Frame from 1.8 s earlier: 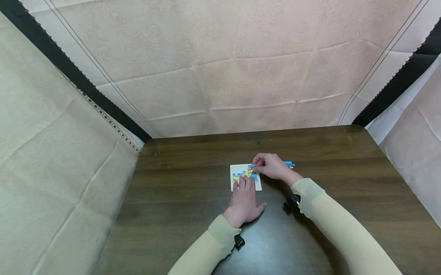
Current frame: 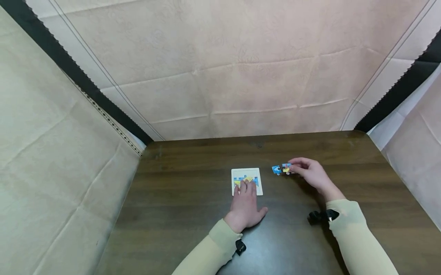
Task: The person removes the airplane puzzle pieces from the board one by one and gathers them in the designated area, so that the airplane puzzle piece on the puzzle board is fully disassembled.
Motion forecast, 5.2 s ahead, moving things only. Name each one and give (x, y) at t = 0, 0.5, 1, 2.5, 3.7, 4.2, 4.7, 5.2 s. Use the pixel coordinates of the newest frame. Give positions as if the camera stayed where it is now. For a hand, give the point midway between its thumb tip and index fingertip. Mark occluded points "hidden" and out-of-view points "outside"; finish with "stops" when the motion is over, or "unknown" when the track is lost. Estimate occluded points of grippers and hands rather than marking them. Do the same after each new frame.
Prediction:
blue and yellow corner puzzle piece: (287, 169) (305, 169) stops
left hand: (259, 195) (259, 195) (259, 195) (259, 195) (248, 202) stops
right hand: (287, 165) (306, 164) (306, 167) (305, 166) (243, 176) (237, 179) stops

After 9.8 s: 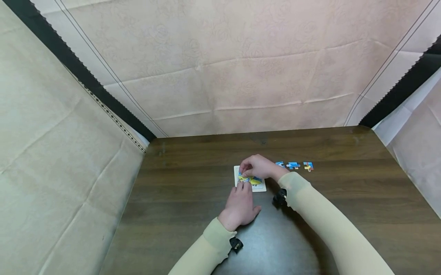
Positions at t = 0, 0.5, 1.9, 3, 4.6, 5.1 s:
yellow and light blue edge puzzle piece: (242, 176) (241, 173) (317, 167) (284, 178) stops
right hand: (240, 175) (240, 171) (317, 166) (282, 176) (282, 177) (279, 173)

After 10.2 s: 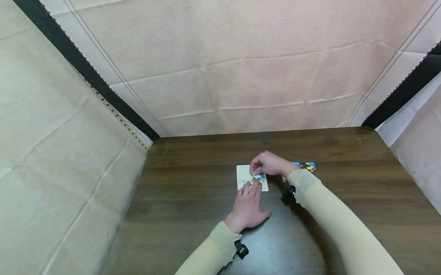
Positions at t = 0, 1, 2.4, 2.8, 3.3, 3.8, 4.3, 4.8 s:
mostly yellow puzzle piece: (254, 176) (253, 174) (300, 177) (304, 179) (303, 178) stops
right hand: (251, 174) (250, 173) (299, 171) (301, 174) (300, 173) (299, 173) (297, 177) (286, 172)

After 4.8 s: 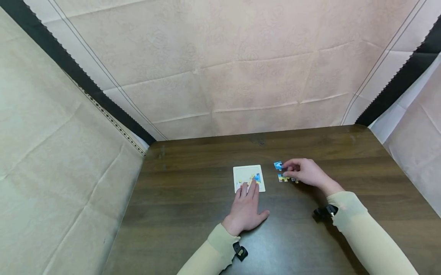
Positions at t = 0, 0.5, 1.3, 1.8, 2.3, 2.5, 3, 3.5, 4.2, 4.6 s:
right hand: (282, 172) (254, 174) (253, 176) stops

